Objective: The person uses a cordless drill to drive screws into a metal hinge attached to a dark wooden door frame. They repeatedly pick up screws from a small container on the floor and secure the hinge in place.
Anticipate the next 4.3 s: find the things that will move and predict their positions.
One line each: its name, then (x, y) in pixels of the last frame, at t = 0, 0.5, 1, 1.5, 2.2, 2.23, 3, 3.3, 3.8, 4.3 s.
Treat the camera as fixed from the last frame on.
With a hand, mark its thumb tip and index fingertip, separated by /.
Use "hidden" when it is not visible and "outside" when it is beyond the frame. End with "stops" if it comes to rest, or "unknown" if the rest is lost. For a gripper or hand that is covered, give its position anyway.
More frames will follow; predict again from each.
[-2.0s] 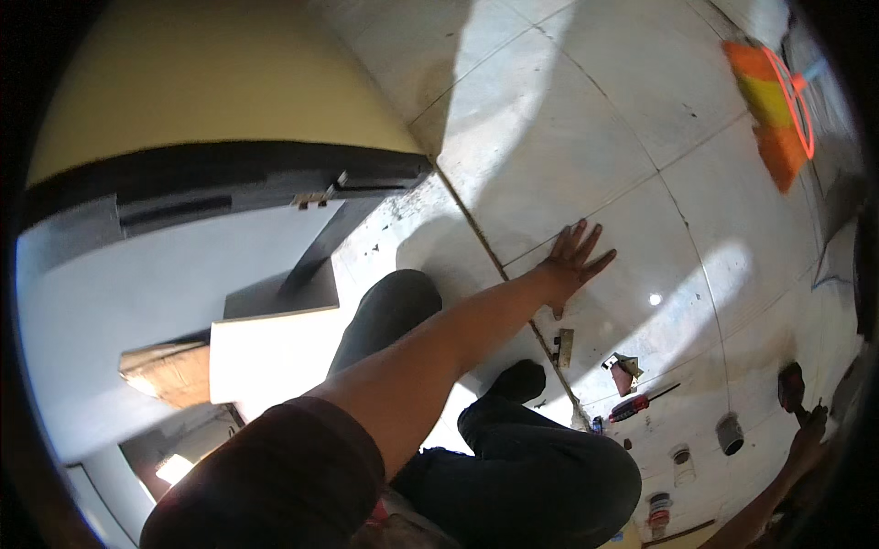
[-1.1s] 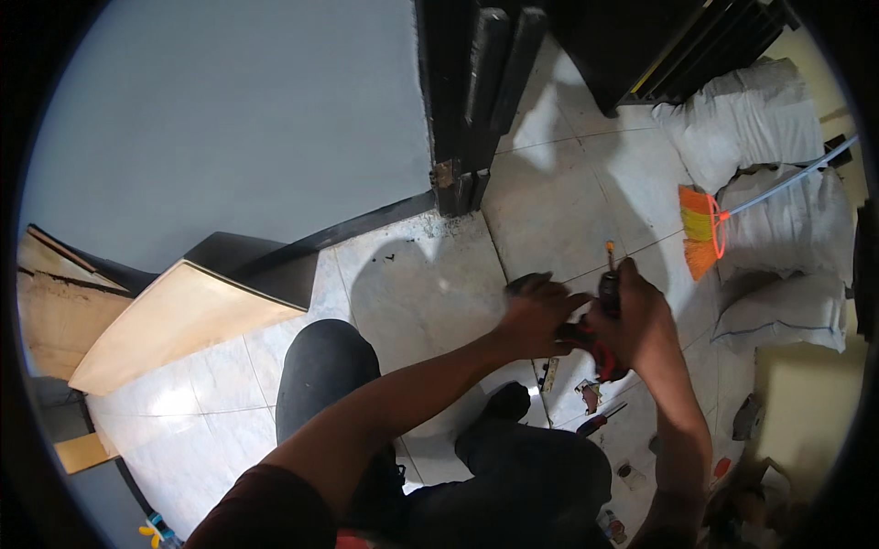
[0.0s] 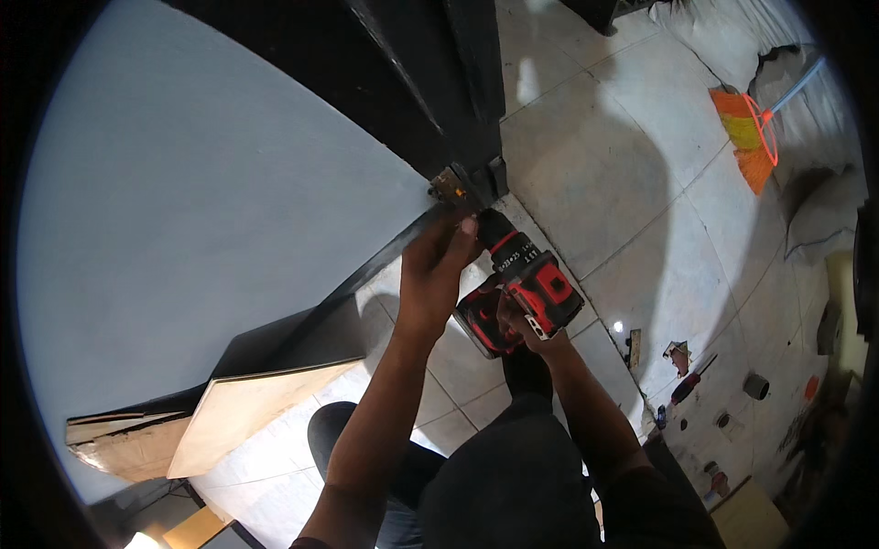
red and black cordless drill: (519, 284) (514, 273) (514, 274) (511, 272) (522, 264) (523, 263) (510, 272) (516, 269) (502, 275) (503, 277)
left hand: (474, 233)/(472, 222) (464, 206)/(466, 206) (463, 207)/(465, 205) (463, 209)/(462, 208) (472, 207)/(468, 205) (473, 206)/(468, 206) (454, 205)/(465, 204) (462, 211)/(472, 201) (439, 275)/(455, 270) (426, 287)/(476, 276)
right hand: (497, 314)/(499, 297) (485, 302)/(480, 288) (486, 305)/(478, 288) (485, 303)/(481, 285) (505, 297)/(489, 268) (509, 295)/(489, 268) (486, 305)/(489, 283) (493, 299)/(495, 270) (471, 298)/(474, 279) (476, 316)/(466, 299)

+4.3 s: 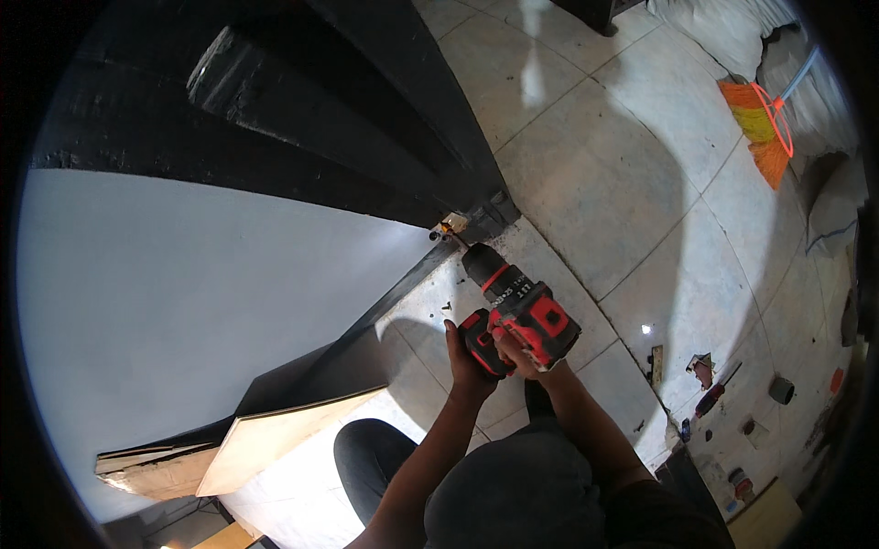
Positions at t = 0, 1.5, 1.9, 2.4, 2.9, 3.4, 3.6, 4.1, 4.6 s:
red and black cordless drill: (519, 310) (534, 308) (542, 305) (541, 305) (530, 310) (534, 316) (528, 320) (514, 325) (528, 323)
left hand: (443, 324)/(492, 309) (498, 337)/(508, 329) (496, 359)/(490, 328) (499, 364)/(494, 322) (450, 340)/(487, 324) (454, 344)/(497, 336) (455, 341)/(498, 338) (450, 339)/(487, 325) (441, 311)/(443, 298)
right hand: (493, 351)/(482, 335) (507, 324)/(507, 313) (514, 316)/(518, 306) (516, 321)/(525, 308) (498, 327)/(498, 323) (503, 335)/(501, 334) (495, 350)/(496, 343) (478, 359)/(477, 337) (493, 357)/(502, 333)

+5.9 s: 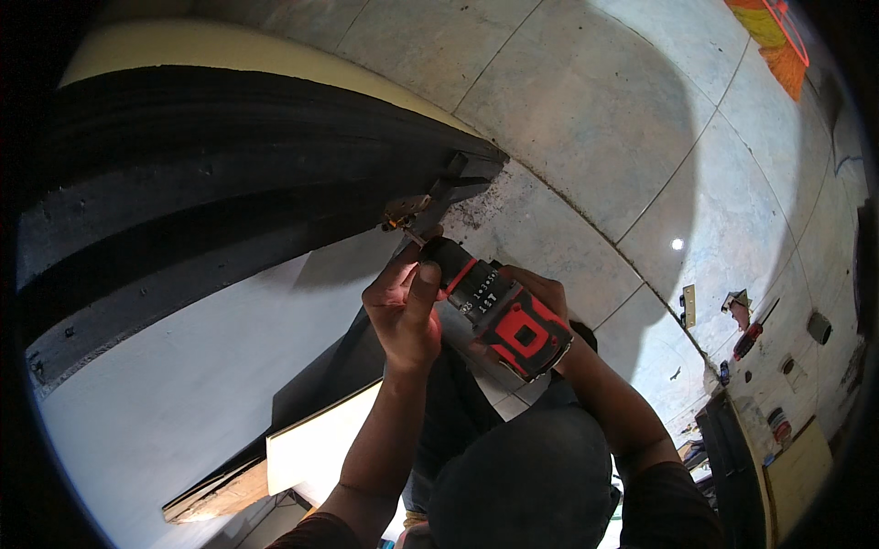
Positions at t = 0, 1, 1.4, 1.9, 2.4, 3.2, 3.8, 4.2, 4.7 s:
red and black cordless drill: (503, 310) (505, 315) (509, 307) (496, 323) (494, 320) (485, 312) (479, 311) (479, 301) (478, 322)
left hand: (428, 269)/(426, 232) (417, 259)/(428, 235) (415, 269)/(422, 223) (517, 320)/(524, 270) (521, 306)/(527, 284) (504, 314)/(510, 290) (520, 302)/(527, 282) (509, 306)/(513, 284) (522, 303)/(524, 275)
right hand: (475, 344)/(489, 293) (478, 344)/(486, 304) (500, 333)/(498, 278) (497, 329)/(491, 288) (493, 330)/(492, 298) (494, 342)/(485, 278) (490, 338)/(489, 283) (488, 330)/(487, 280) (491, 346)/(489, 292)

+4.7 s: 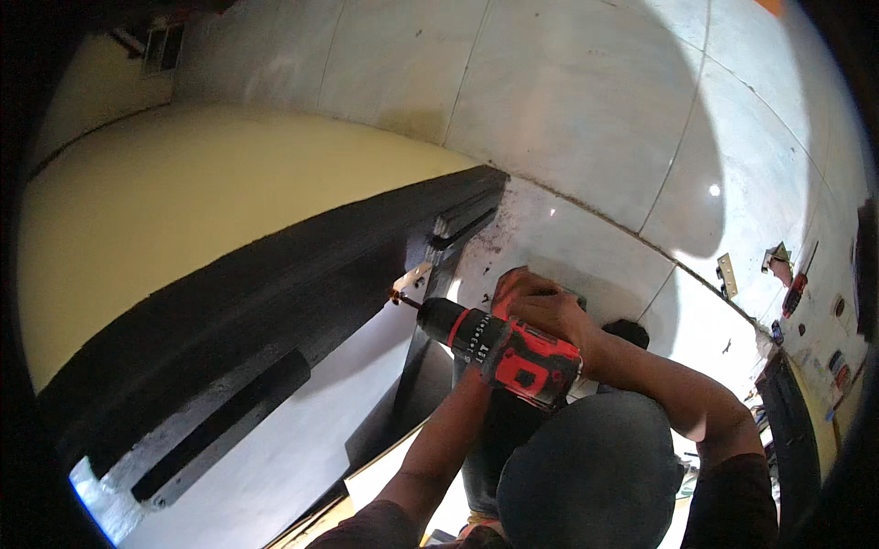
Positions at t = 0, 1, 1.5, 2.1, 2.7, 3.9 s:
red and black cordless drill: (508, 353) (690, 233) (749, 237) (751, 204) stops
left hand: (553, 319)/(550, 290) (406, 281)/(403, 296) (401, 274)/(405, 285) (488, 332)/(464, 322) (533, 365)/(520, 348) (469, 338)/(466, 326)
right hand: (521, 376)/(510, 328) (658, 255)/(663, 228) (731, 233)/(732, 218) (733, 198)/(734, 182) (719, 201)/(731, 187) (720, 378)/(732, 364)

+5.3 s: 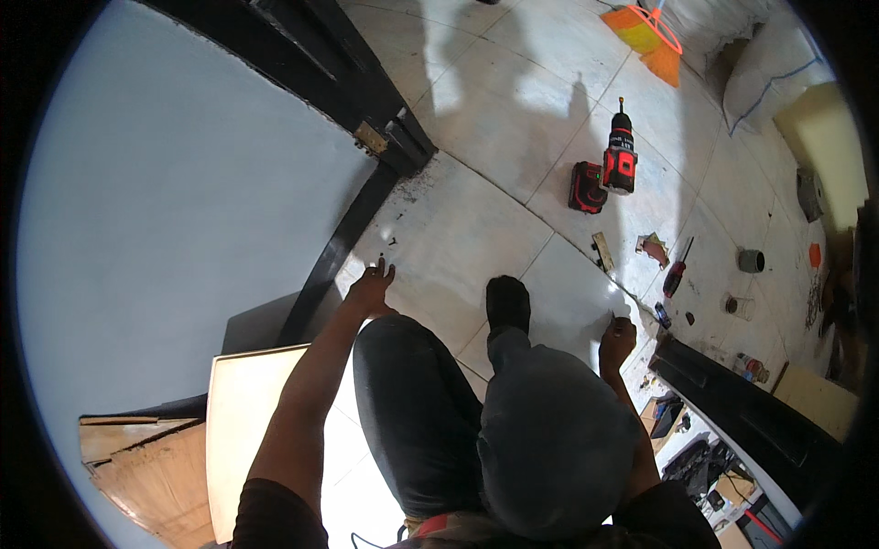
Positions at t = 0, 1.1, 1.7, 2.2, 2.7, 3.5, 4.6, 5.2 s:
red and black cordless drill: (608, 167) (608, 167) (608, 161) (563, 281) (578, 296) (573, 294) (446, 231) (448, 238)
small metal screw: hidden hidden hidden (451, 181) (496, 184) (500, 176) (381, 164) (383, 163)
left hand: (393, 317)/(392, 265) (468, 231)/(471, 231) (424, 243)/(433, 242) (436, 179)/(443, 171) (482, 175)/(492, 175) (503, 185)/(505, 176) (382, 163)/(388, 161) (382, 162)/(383, 163)
right hand: (615, 321)/(616, 322) (581, 226)/(618, 205) (583, 160)/(594, 152) (545, 289)/(544, 260) (563, 298)/(556, 265) (565, 296)/(561, 271) (434, 262)/(428, 236) (434, 263)/(428, 242)

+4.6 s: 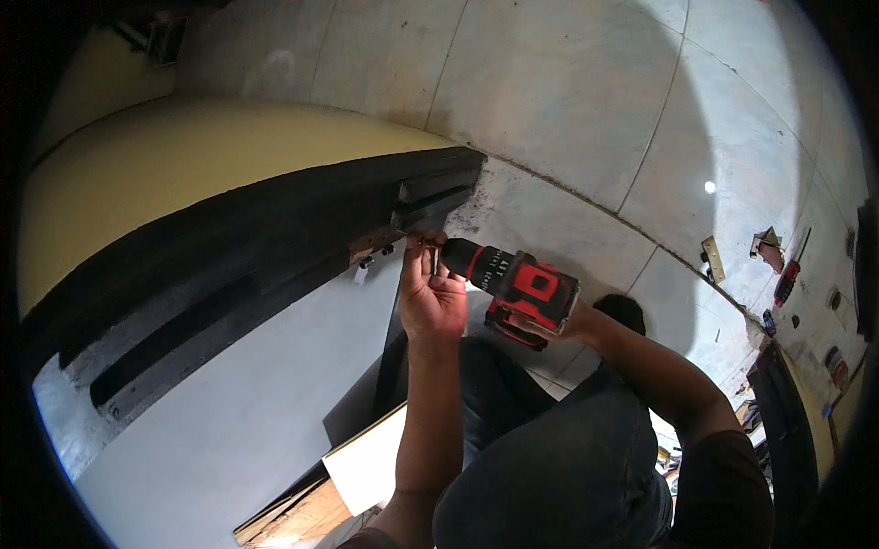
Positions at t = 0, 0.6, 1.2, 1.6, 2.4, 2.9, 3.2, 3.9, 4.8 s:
red and black cordless drill: (519, 288) (524, 290) (520, 304) (517, 304) (495, 315) (562, 325) (577, 320) (548, 312) (531, 311)
small metal screw: (411, 239) (413, 236) (409, 238) (406, 235) (387, 259) (395, 253) (400, 249) (411, 241) (416, 233)
left hand: (411, 242)/(419, 226) (410, 243)/(415, 227) (403, 245)/(412, 230) (406, 241)/(416, 231) (386, 274)/(411, 243) (400, 263)/(412, 241) (400, 245)/(415, 235) (417, 251)/(431, 233) (405, 238)/(425, 228)
right hand: (511, 329)/(498, 302) (511, 326)/(500, 306) (509, 342)/(498, 307) (503, 344)/(492, 311) (489, 355)/(475, 331) (548, 357)/(536, 329) (550, 357)/(545, 321) (534, 346)/(532, 313) (526, 352)/(515, 308)

